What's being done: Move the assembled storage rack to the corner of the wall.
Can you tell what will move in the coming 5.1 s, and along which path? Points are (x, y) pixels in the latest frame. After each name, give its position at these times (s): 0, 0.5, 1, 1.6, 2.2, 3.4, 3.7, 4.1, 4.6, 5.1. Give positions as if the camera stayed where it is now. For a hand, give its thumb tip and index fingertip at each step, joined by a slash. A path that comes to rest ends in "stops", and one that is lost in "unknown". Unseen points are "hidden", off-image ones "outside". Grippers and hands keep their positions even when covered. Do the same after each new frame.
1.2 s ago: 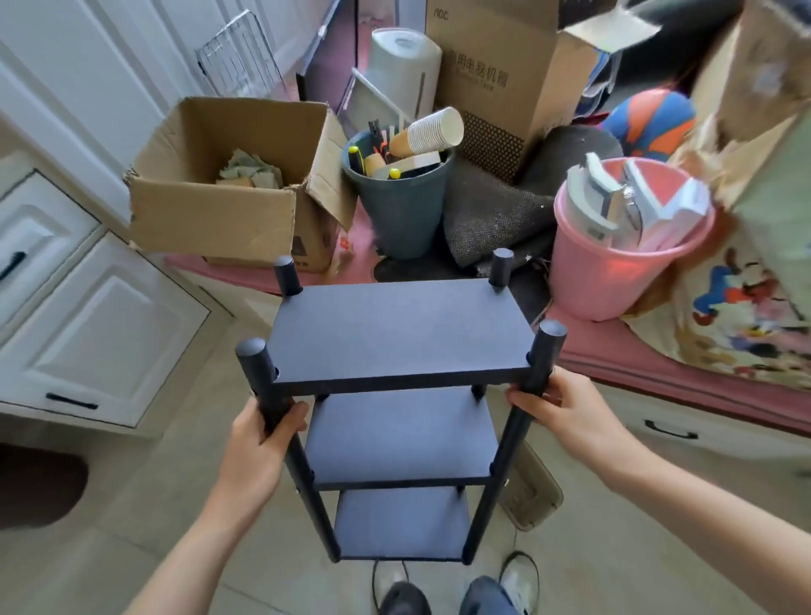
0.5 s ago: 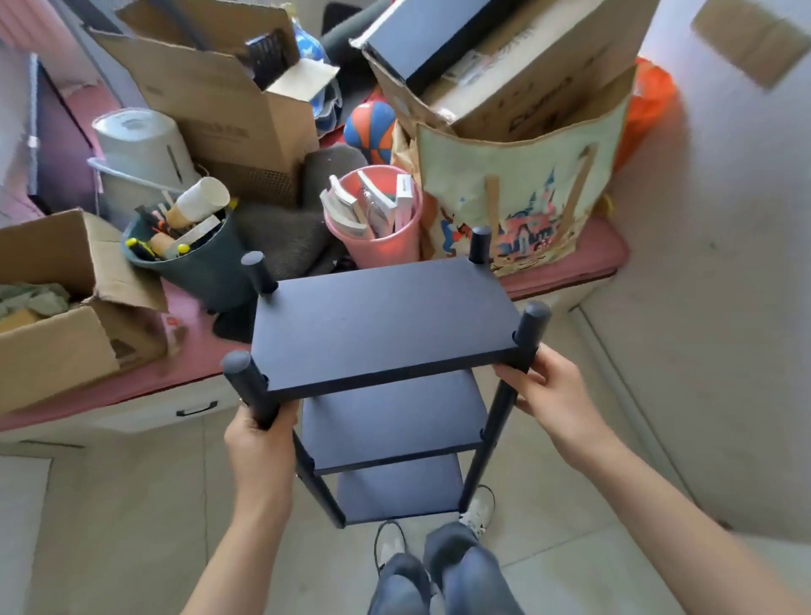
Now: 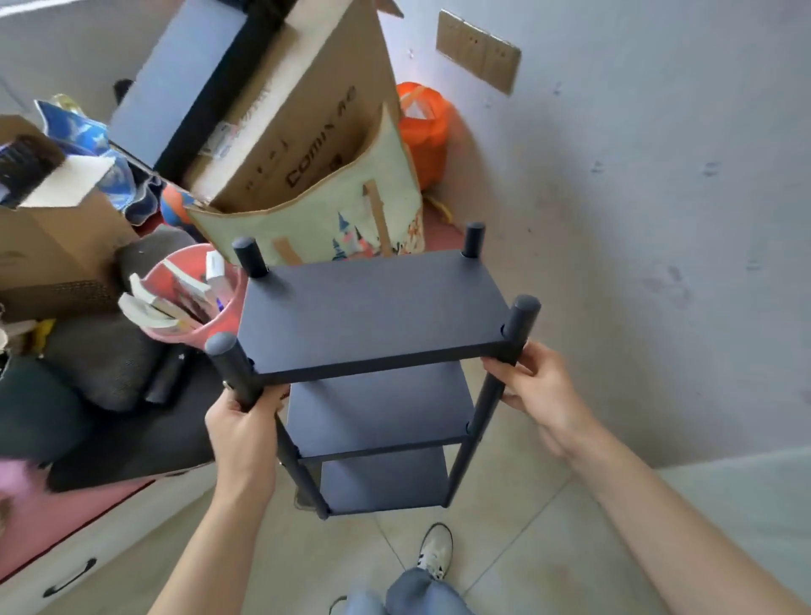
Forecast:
black three-tier storage rack: (374, 358) (521, 263) (556, 212) (533, 278) (511, 308) (516, 337) (518, 328) (519, 314) (515, 299) (519, 286)
left hand: (281, 385)/(283, 384) (446, 279)/(452, 269) (493, 239)/(491, 233) (488, 317)/(490, 307) (472, 346)/(476, 339) (490, 384)/(472, 370) (479, 352)/(477, 355) (469, 322)/(470, 328) (467, 292)/(465, 300) (476, 264)/(472, 272)
right hand: (485, 357)/(487, 348) (613, 281)/(616, 271) (635, 233)/(636, 219) (593, 290)/(596, 282) (563, 323)/(561, 312) (570, 342)/(558, 329) (574, 340)/(560, 324) (569, 338)/(558, 323) (556, 331)/(552, 319) (540, 325)/(547, 314)

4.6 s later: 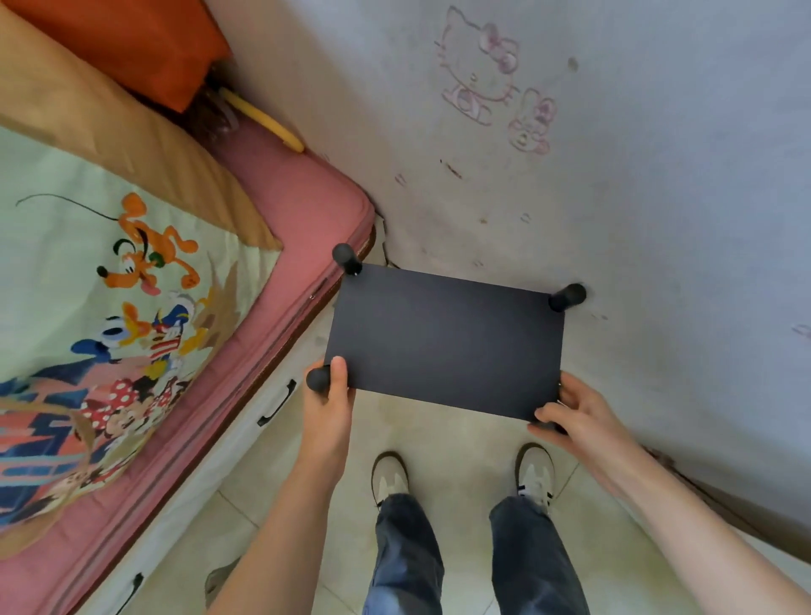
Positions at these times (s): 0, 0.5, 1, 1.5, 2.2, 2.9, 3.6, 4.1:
black three-tier storage rack: (446, 342) (449, 315) (445, 310) (447, 312) (463, 325) (480, 336) (479, 341) (477, 344)
left hand: (338, 358)/(345, 356) (340, 288)/(347, 287) (363, 308)/(344, 289) (436, 359)/(407, 334) (446, 369)/(423, 345) (456, 379)/(420, 364) (351, 306)/(370, 315) (348, 315)/(365, 327)
right hand: (541, 418)/(530, 375) (505, 411)/(518, 373) (556, 367)/(573, 354) (576, 320)/(575, 320) (583, 328)/(589, 326) (581, 377)/(581, 394) (552, 426)/(538, 453) (560, 419)/(546, 442)

